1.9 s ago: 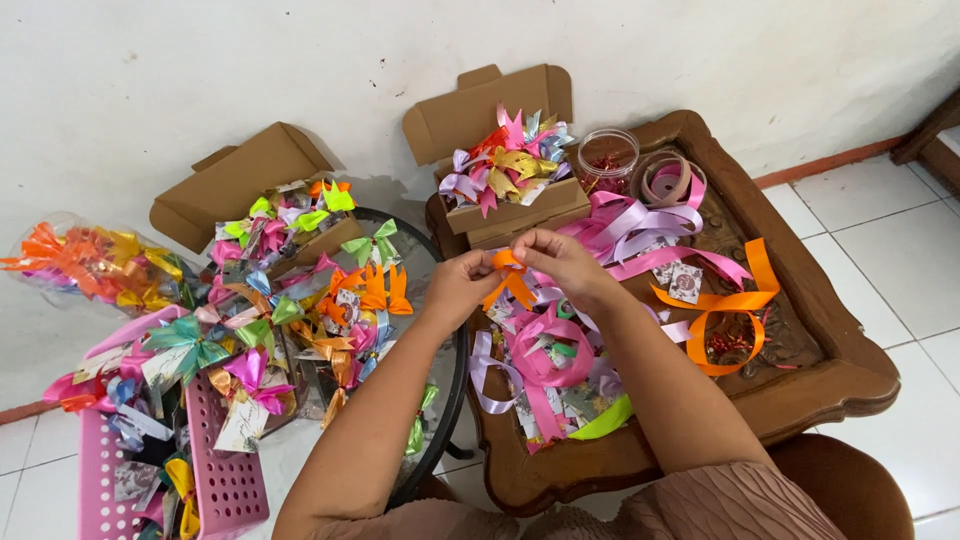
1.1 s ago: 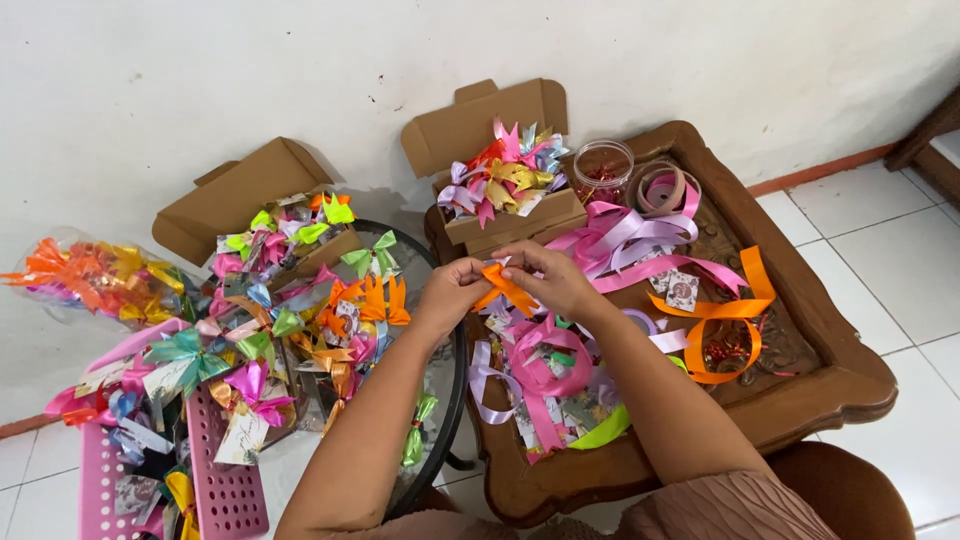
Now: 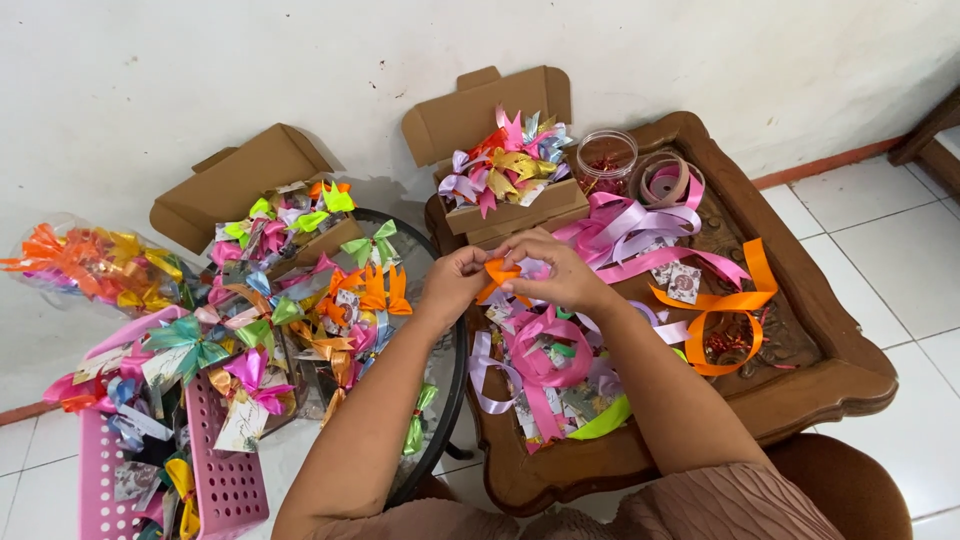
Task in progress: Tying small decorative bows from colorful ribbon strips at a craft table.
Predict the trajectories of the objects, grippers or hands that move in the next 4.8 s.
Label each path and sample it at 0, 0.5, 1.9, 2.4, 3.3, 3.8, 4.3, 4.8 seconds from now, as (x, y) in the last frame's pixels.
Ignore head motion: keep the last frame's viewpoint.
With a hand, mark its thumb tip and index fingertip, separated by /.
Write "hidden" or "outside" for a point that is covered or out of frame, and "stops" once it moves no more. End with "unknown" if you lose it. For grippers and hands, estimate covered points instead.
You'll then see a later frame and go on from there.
right hand: (501, 288)/(505, 273) (522, 234)/(524, 235) (497, 262)/(495, 258) (495, 253)/(489, 249) (499, 251)/(494, 250) (499, 262)/(499, 230) (547, 238)/(548, 229) (539, 261)/(543, 252)

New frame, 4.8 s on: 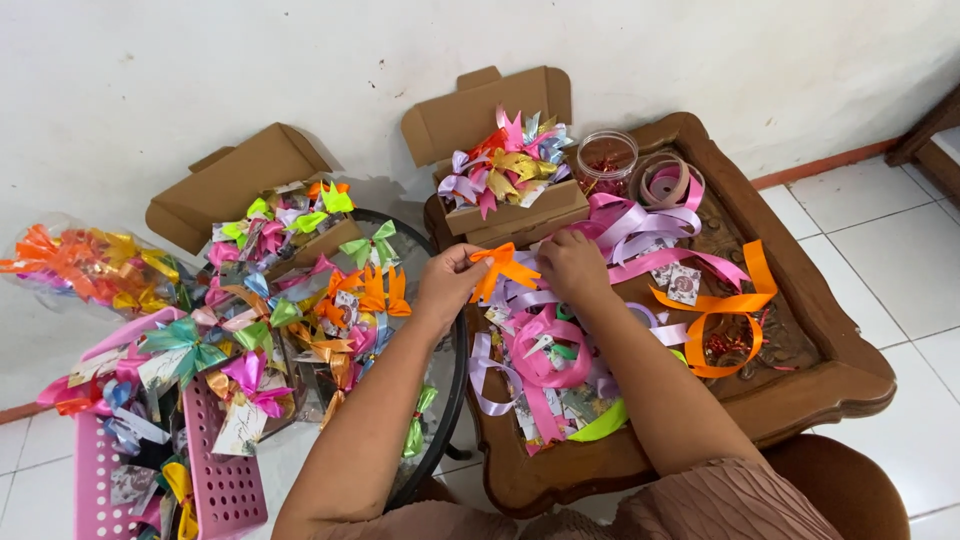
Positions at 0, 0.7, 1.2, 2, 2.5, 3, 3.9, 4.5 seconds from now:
orange ribbon bow: (499, 262) (502, 267) (512, 282) (514, 282) (510, 279) (496, 274) (486, 260) (479, 259)
small metallic twist tie: hidden (533, 249) (516, 249) (512, 266) (512, 266) hidden hidden hidden
left hand: (490, 264)/(490, 258) (492, 267)/(493, 260) (501, 277)/(509, 270) (503, 280)/(505, 270) (503, 276)/(503, 262) (488, 271)/(495, 263) (480, 260)/(484, 253) (473, 258)/(477, 246)
right hand: (539, 262)/(543, 253) (544, 257)/(542, 254) (522, 253)/(522, 245) (516, 263)/(512, 260) (516, 265)/(513, 262) (510, 269)/(510, 264) (497, 264)/(496, 267) (486, 268)/(486, 271)

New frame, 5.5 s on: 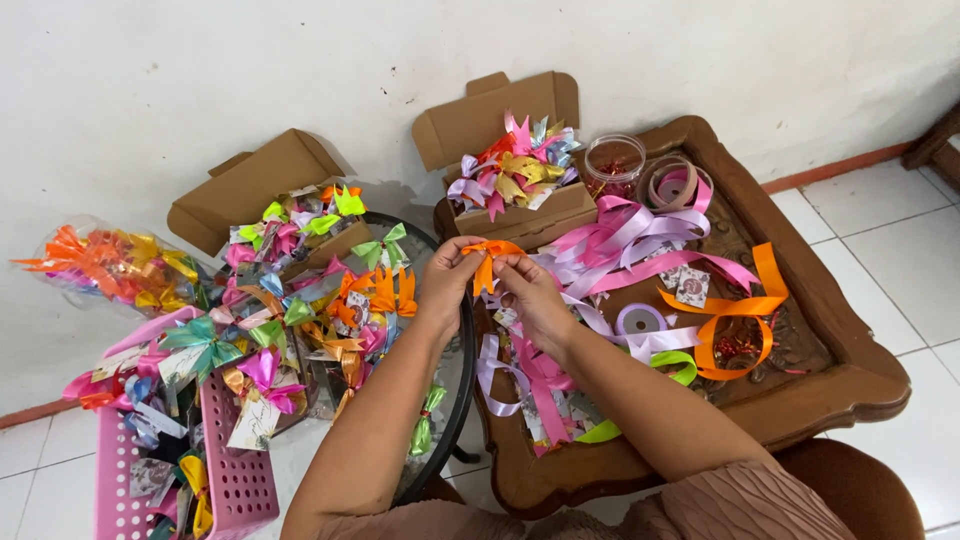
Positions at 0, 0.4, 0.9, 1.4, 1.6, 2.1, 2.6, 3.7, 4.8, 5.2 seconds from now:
orange ribbon bow: (487, 255) (488, 256) (491, 252) (494, 257) (497, 260) (513, 275) (516, 274) (499, 272) (507, 285) (507, 285)
left hand: (481, 252)/(482, 241) (482, 252)/(481, 243) (480, 251)/(477, 242) (485, 256)/(483, 246) (489, 258)/(488, 249) (503, 277)/(505, 265) (505, 277)/(503, 269) (496, 271)/(502, 258) (498, 283)/(503, 275) (499, 283)/(503, 276)
right hand: (495, 263)/(493, 262) (494, 260)/(495, 258) (496, 260)/(496, 260) (495, 263)/(494, 257) (499, 268)/(498, 258) (512, 271)/(512, 269) (514, 260)/(510, 256) (503, 272)/(502, 254) (509, 267)/(507, 266) (505, 269)/(504, 267)

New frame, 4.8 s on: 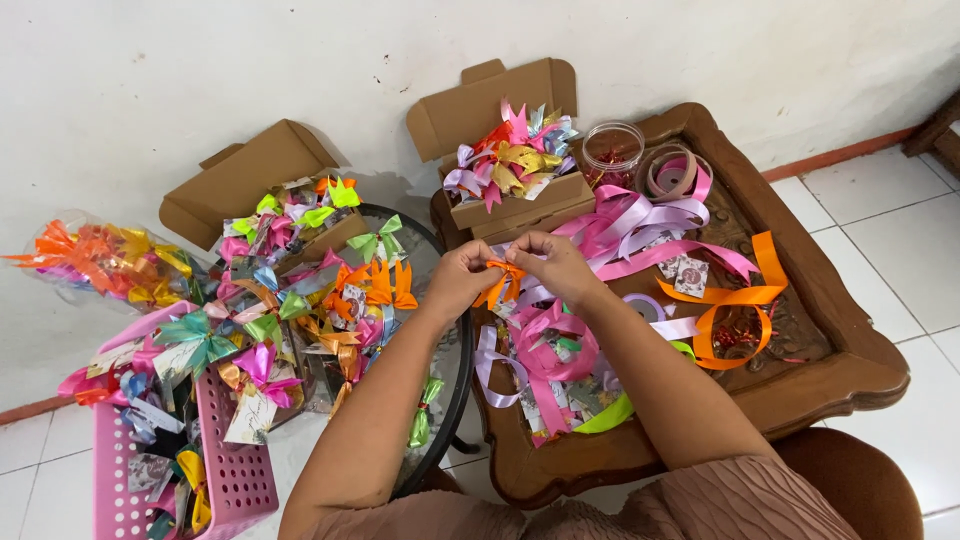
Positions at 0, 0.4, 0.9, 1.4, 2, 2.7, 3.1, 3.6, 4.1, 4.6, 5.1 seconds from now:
orange ribbon bow: (504, 276) (504, 276) (511, 266) (505, 263) (500, 264) (500, 259) (498, 264) (496, 266) (501, 250) (497, 246) (491, 244)
left hand: (496, 274)/(501, 266) (496, 274)/(500, 267) (502, 260)/(501, 257) (496, 257)/(497, 246) (494, 253)/(496, 246) (504, 255)/(499, 244) (504, 260)/(499, 248) (505, 259)/(501, 250) (495, 252)/(493, 246) (489, 246)/(489, 239) (487, 243)/(486, 239)
right hand: (507, 257)/(505, 256) (502, 260)/(501, 258) (504, 259)/(497, 249) (504, 259)/(497, 247) (501, 258)/(498, 249) (508, 253)/(507, 233) (507, 250)/(506, 235) (505, 252)/(502, 240) (502, 250)/(500, 236) (503, 247)/(507, 235) (505, 256)/(505, 268)

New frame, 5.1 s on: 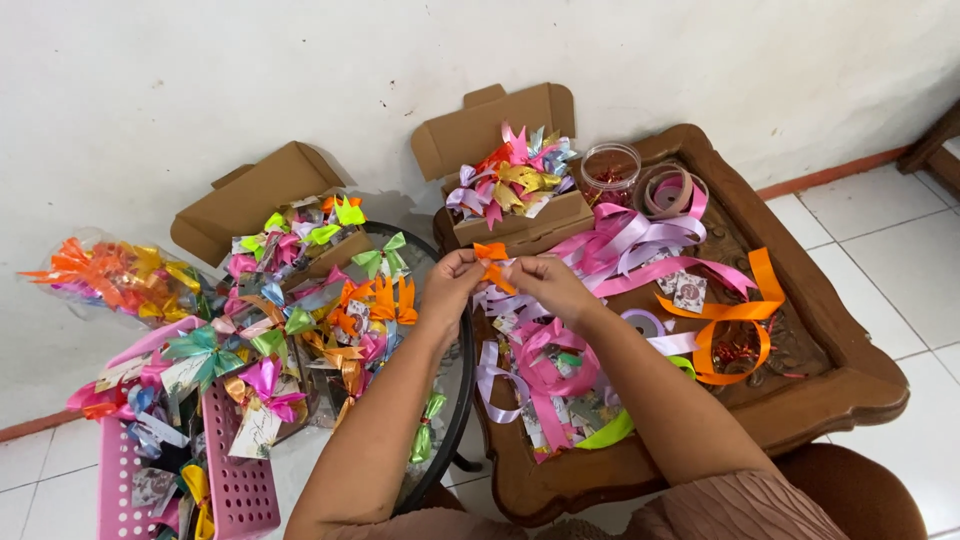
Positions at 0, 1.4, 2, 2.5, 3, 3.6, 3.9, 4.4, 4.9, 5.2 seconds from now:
right hand: (506, 273)/(506, 284) (496, 267)/(492, 254) (503, 265)/(488, 266) (505, 267)/(498, 257) (500, 272)/(491, 262) (479, 290)/(490, 273) (495, 270)/(498, 272) (496, 270)/(496, 268) (506, 264)/(504, 263) (510, 256)/(503, 257)

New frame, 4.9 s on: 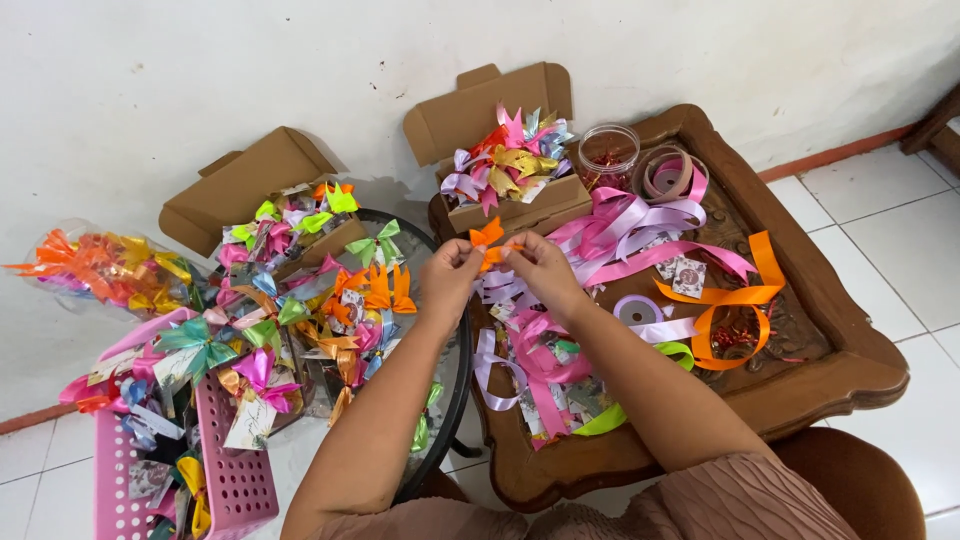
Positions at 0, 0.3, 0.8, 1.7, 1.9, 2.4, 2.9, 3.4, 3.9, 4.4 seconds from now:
orange ribbon bow: (487, 243) (497, 251) (489, 252) (497, 251) (495, 252) (490, 254) (491, 249) (526, 229) (392, 271) (392, 271)
left hand: (482, 248)/(484, 254) (488, 252)/(489, 255) (474, 241)/(478, 244) (485, 248)/(487, 248) (482, 247)/(483, 249) (477, 249)/(475, 250) (481, 251)/(480, 248) (498, 259)/(497, 255) (507, 294)/(508, 292) (482, 262)/(486, 243)
right hand: (501, 251)/(499, 249) (506, 242)/(498, 243) (506, 255)/(499, 254) (491, 256)/(494, 254) (491, 258)/(494, 257) (497, 253)/(494, 248) (481, 271)/(491, 234) (527, 237)/(531, 218) (472, 291)/(465, 239) (532, 258)/(525, 247)

